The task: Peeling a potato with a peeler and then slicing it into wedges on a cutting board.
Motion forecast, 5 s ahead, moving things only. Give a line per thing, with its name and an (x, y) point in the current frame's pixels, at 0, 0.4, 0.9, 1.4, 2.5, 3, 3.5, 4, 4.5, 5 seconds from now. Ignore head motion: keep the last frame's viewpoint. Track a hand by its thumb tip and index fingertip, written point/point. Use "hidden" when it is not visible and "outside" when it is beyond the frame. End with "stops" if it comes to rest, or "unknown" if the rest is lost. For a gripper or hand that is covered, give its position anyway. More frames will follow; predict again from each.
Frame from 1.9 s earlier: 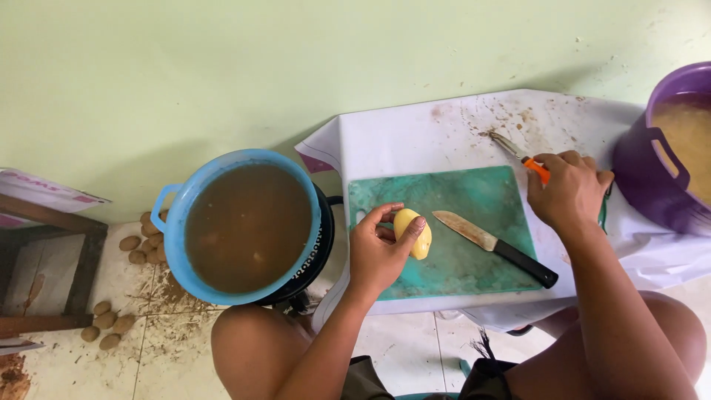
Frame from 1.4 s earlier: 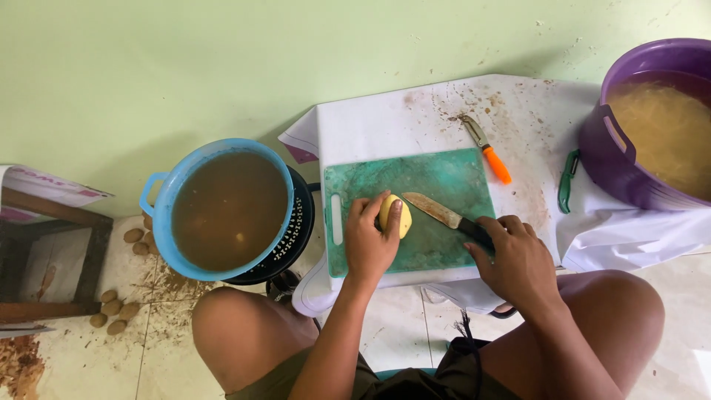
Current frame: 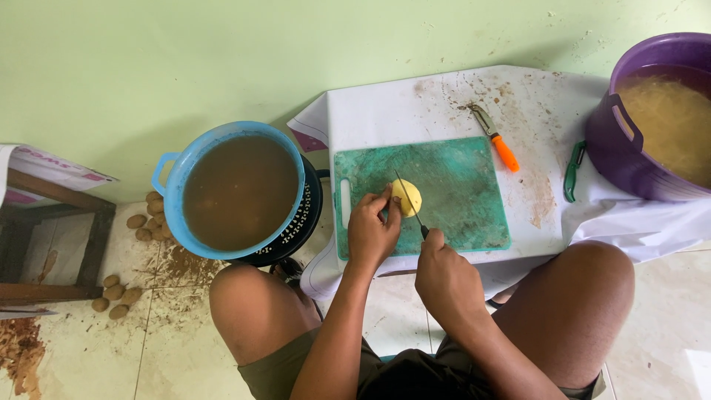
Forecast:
black-handled knife: (418, 218) (417, 217) (416, 217) (415, 213) (430, 229) (427, 227) (450, 219) (446, 219) (445, 223) (416, 230)
peeled potato: (404, 198) (403, 196) (402, 197) (399, 198) (412, 210) (413, 209) (412, 207) (410, 212) (402, 209) (401, 208)
left hand: (396, 201)/(390, 189) (394, 199)/(390, 186) (391, 202)/(389, 187) (389, 201)/(386, 186) (401, 210)/(402, 200) (401, 208)/(400, 198) (403, 215)/(399, 196) (417, 218)/(410, 202) (393, 233)/(406, 204) (392, 216)/(396, 205)
right hand: (427, 252)/(437, 251) (424, 245)/(434, 252) (422, 243)/(433, 248) (420, 241)/(432, 246) (435, 260)/(447, 271) (430, 253)/(441, 266) (457, 234)/(454, 259) (449, 238)/(456, 255) (454, 239)/(456, 254) (426, 259)/(435, 249)

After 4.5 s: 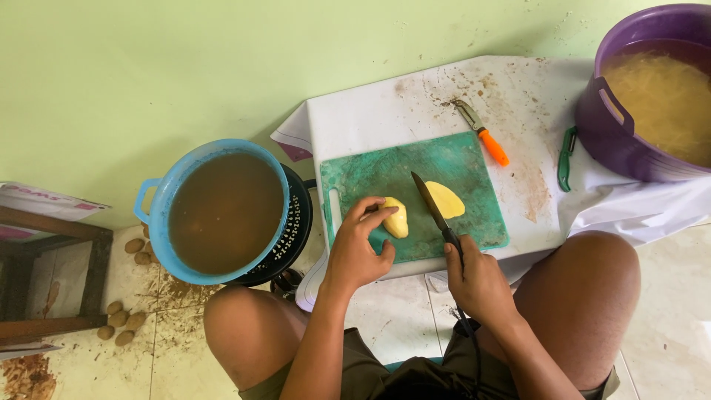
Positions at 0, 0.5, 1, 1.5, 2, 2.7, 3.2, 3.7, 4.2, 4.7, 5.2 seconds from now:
black-handled knife: (442, 224) (412, 235) (409, 237) (408, 235) (410, 233) (425, 263) (446, 241) (492, 221) (505, 218) (495, 221) (448, 239)
peeled potato: (394, 218) (393, 218) (394, 219) (398, 219) (395, 227) (393, 226) (392, 223) (395, 213) (395, 175) (390, 183) (390, 183)
peeled potato half: (446, 200) (446, 200) (446, 200) (446, 200) (446, 200) (446, 200) (446, 200) (446, 200) (446, 200) (420, 211) (374, 240)
left hand: (386, 243)/(398, 213) (384, 226)/(388, 215) (381, 227)/(387, 225) (393, 234)/(390, 226) (396, 236)/(393, 222) (388, 236)/(389, 224) (389, 240)/(386, 214) (408, 235)/(414, 216) (415, 209)/(412, 167) (434, 225)/(420, 196) (387, 253)/(374, 228)
right hand: (451, 244)/(454, 258) (423, 268)/(432, 256) (417, 266)/(434, 274) (418, 259)/(429, 268) (418, 257)/(434, 264) (432, 298)/(453, 307) (458, 273)/(459, 258) (491, 250)/(481, 242) (503, 247)/(493, 239) (494, 250)/(485, 241) (457, 268)/(457, 253)

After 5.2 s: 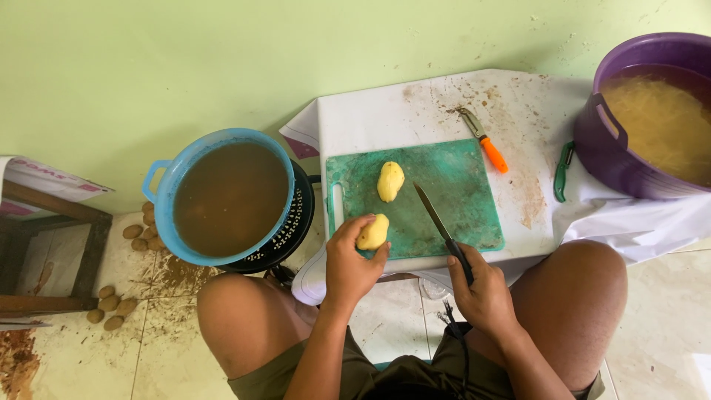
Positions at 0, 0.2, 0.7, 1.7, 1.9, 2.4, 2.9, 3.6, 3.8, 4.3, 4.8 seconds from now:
black-handled knife: (446, 236) (420, 230) (417, 218) (415, 242) (412, 241) (400, 243) (400, 244) (401, 244) (401, 243) (398, 241) (411, 267)
peeled potato half: (373, 232) (378, 229) (385, 232) (389, 222) stops
left hand: (384, 246)/(374, 220) (393, 243)/(376, 219) (386, 254)/(383, 224) (379, 239)/(379, 217) (376, 235)/(384, 221) (376, 232)/(383, 225) (376, 233)/(381, 230) (376, 234)/(383, 230) (376, 233)/(383, 229) (381, 235)/(382, 233) (374, 231)/(380, 222)
right hand: (453, 264)/(453, 249) (427, 257)/(424, 230) (427, 242)/(421, 219) (423, 271)/(427, 244) (419, 273)/(424, 248) (406, 278)/(414, 252) (403, 280)/(417, 256) (404, 280)/(417, 258) (405, 278)/(418, 269) (406, 274)/(414, 270) (417, 302)/(429, 308)

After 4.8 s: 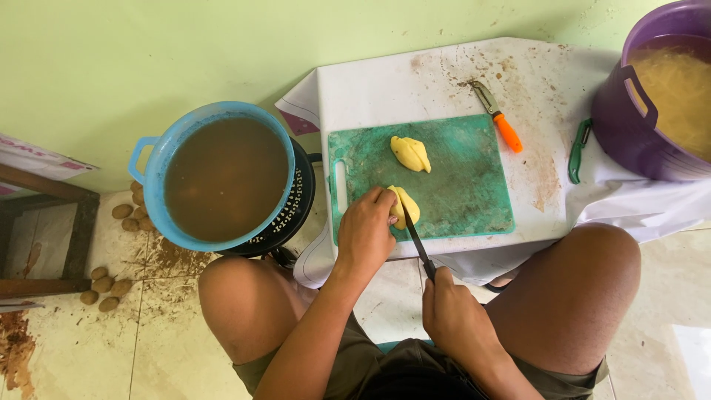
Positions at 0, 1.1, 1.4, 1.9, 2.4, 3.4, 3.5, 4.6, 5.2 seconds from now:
black-handled knife: (422, 253) (429, 184) (424, 191) (417, 201) (414, 200) (411, 198) (414, 190) (420, 207) (467, 197)
peeled potato half: (403, 208) (385, 199) (391, 196) (398, 205) (396, 204) (393, 203) (393, 200) (372, 191) (366, 202)
left hand: (385, 216)/(392, 207) (391, 206)/(391, 179) (396, 205)/(403, 183) (403, 211)/(407, 189) (400, 211)/(402, 190) (396, 211)/(400, 188) (396, 210)/(398, 186) (374, 200)/(374, 178) (354, 192)/(367, 191)
right hand: (429, 289)/(441, 295) (444, 184)/(421, 173) (421, 196)/(407, 197) (419, 207)/(405, 183) (414, 208)/(405, 185) (412, 205)/(400, 185) (413, 202)/(404, 186) (423, 214)/(427, 223) (471, 203)/(467, 190)

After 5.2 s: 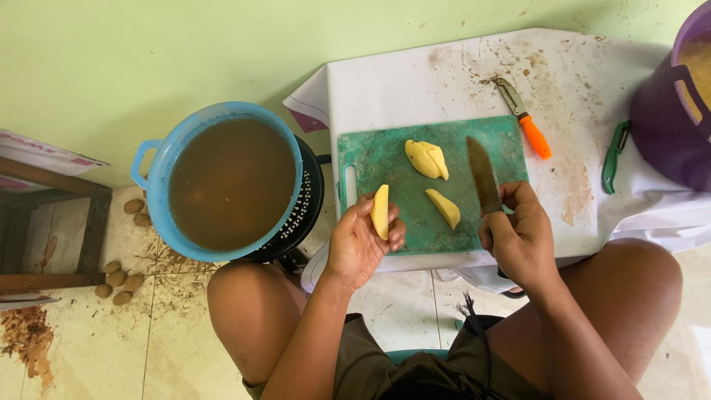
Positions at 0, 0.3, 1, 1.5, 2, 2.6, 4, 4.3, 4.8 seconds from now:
black-handled knife: (491, 208) (473, 231) (458, 234) (429, 242) (423, 239) (420, 239) (472, 267) (435, 247) (425, 246)
peeled potato half: (380, 211) (390, 205) (404, 219) (405, 219) (407, 213) (406, 217) stops
left hand: (367, 201)/(381, 199) (398, 213)/(391, 198) (392, 230)/(395, 217) (394, 228)/(406, 211) (399, 221)/(405, 213) (391, 225)/(403, 215) stops
right hand: (496, 215)/(491, 200) (484, 244)/(475, 226) (467, 262)/(468, 234) (440, 277)/(438, 244) (437, 280)/(429, 243) (435, 279)/(428, 242) (488, 306)/(483, 274) (451, 290)/(442, 254) (442, 291)/(432, 251)

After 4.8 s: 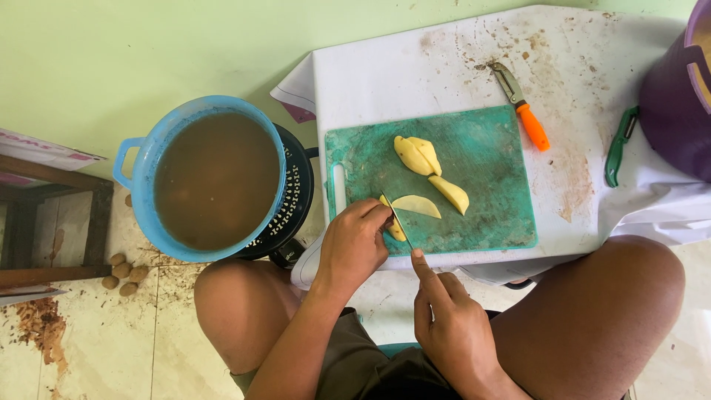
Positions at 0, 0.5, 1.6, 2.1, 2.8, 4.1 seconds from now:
black-handled knife: (411, 248) (410, 246) (406, 241) (415, 242) (445, 233) (426, 242)
left hand: (376, 229)/(387, 218) (376, 228)/(387, 218) (384, 235)/(386, 217) (384, 232)/(390, 211) (427, 240)/(420, 210) (383, 230)/(385, 217)
right hand: (429, 295)/(418, 253) (425, 291)/(416, 252) (420, 281)/(410, 245) (430, 285)/(421, 249) (462, 263)/(443, 234) (439, 277)/(434, 242)

